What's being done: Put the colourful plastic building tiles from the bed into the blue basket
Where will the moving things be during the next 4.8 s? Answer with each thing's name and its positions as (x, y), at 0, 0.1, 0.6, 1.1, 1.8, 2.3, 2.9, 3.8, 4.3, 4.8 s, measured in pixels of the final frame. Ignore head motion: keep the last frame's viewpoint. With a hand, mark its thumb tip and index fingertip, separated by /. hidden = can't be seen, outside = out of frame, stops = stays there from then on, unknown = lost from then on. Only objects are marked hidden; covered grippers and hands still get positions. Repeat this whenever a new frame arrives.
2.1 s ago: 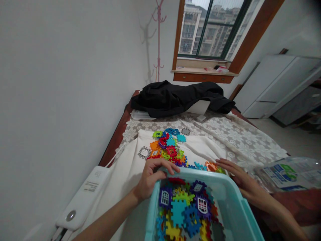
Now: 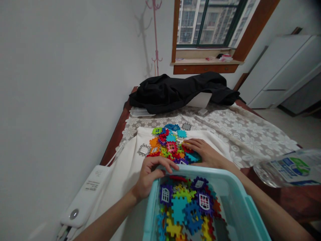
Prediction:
bunch of red, blue and orange tiles: (191, 153) (191, 152) (191, 151) (192, 146) (204, 136) (209, 135) (226, 203) (194, 217) stops
lime green window tile: hidden hidden hidden hidden (203, 159) (203, 159) (203, 159) (203, 156) (190, 125) (189, 124)
right hand: (190, 167)/(182, 145) (190, 162)/(183, 144) (190, 162)/(183, 145) (191, 150)/(185, 139) (200, 139)/(200, 131) (208, 133)/(210, 126) (235, 212)/(221, 202) (202, 163)/(196, 156) (185, 128)/(187, 126) (185, 126)/(186, 124)

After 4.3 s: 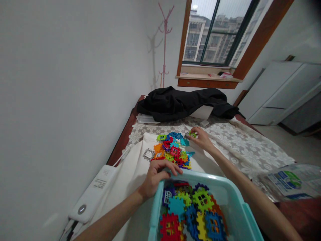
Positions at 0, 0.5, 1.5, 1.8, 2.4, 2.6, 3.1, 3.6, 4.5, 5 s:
lime green window tile: (193, 135) (193, 134) (185, 141) (185, 143) (187, 138) (178, 148) hidden hidden hidden hidden
right hand: (189, 137)/(191, 135) (188, 135)/(190, 134) (181, 145)/(182, 141) (182, 146)/(182, 142) (181, 142)/(183, 137) (172, 158)/(169, 141) (169, 158)/(166, 149) (169, 164)/(167, 150) (171, 167)/(166, 155) (178, 164)/(173, 154)

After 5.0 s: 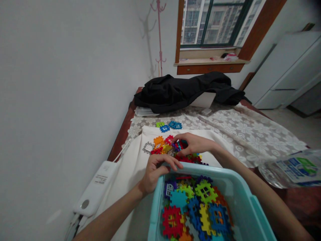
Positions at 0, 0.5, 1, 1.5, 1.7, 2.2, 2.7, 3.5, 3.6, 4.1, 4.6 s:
bunch of purple, turquoise and red tiles: (179, 146) (202, 160) (194, 209) (188, 209) stops
bunch of red, orange and lime tiles: hidden (165, 148) (165, 148) (165, 148) (165, 148) (166, 150) (169, 152) stops
right hand: (178, 156)/(172, 146) (211, 184)/(184, 161) (228, 225)/(194, 210) (186, 149)/(177, 148) (175, 150)/(167, 133) (168, 164)/(159, 145) (170, 165)/(161, 151) (168, 163)/(163, 154) (168, 163)/(163, 154) (169, 165)/(162, 155) (169, 164)/(162, 152)

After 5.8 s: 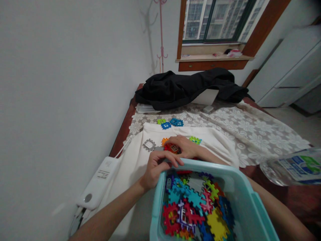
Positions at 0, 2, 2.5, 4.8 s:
bunch of red, orange and lime tiles: (172, 148) (211, 139) (183, 201) (183, 201)
right hand: (170, 160)/(166, 148) (209, 143)/(188, 132) (214, 141)/(181, 142) (171, 167)/(168, 162)

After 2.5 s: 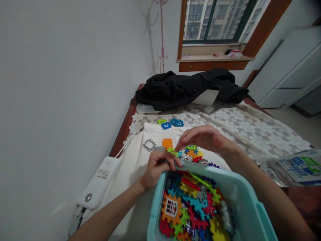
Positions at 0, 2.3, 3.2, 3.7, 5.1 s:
bunch of red, blue and green tiles: hidden (175, 153) (178, 154) (179, 151) (197, 188)
left hand: (175, 167)/(174, 173) (173, 168)/(175, 174) (172, 168)/(175, 175) (172, 166)/(173, 172) (170, 163)/(170, 169)
right hand: (215, 142)/(182, 142) (171, 167)/(168, 162) (175, 161)/(170, 159) (179, 157)/(170, 146) (213, 201)/(181, 173)

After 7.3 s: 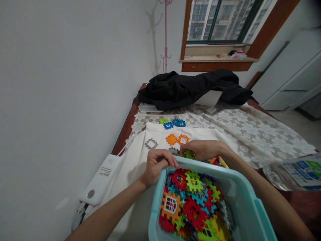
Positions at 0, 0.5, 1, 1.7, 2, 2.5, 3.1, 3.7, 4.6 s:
bunch of lime green and blue window tiles: (189, 153) (199, 139) (194, 196) stops
bunch of orange and red tiles: (177, 141) (177, 141) (177, 141) (176, 147) (175, 147) (175, 148) (174, 149) (184, 152) (187, 185)
right hand: (193, 163)/(184, 158) (203, 150)/(195, 132) (181, 156)/(171, 137) (181, 157)/(173, 151) (179, 156)/(172, 149) (178, 157)/(168, 145) (176, 153)/(173, 151) (187, 158)/(181, 156) (207, 161)/(197, 148)

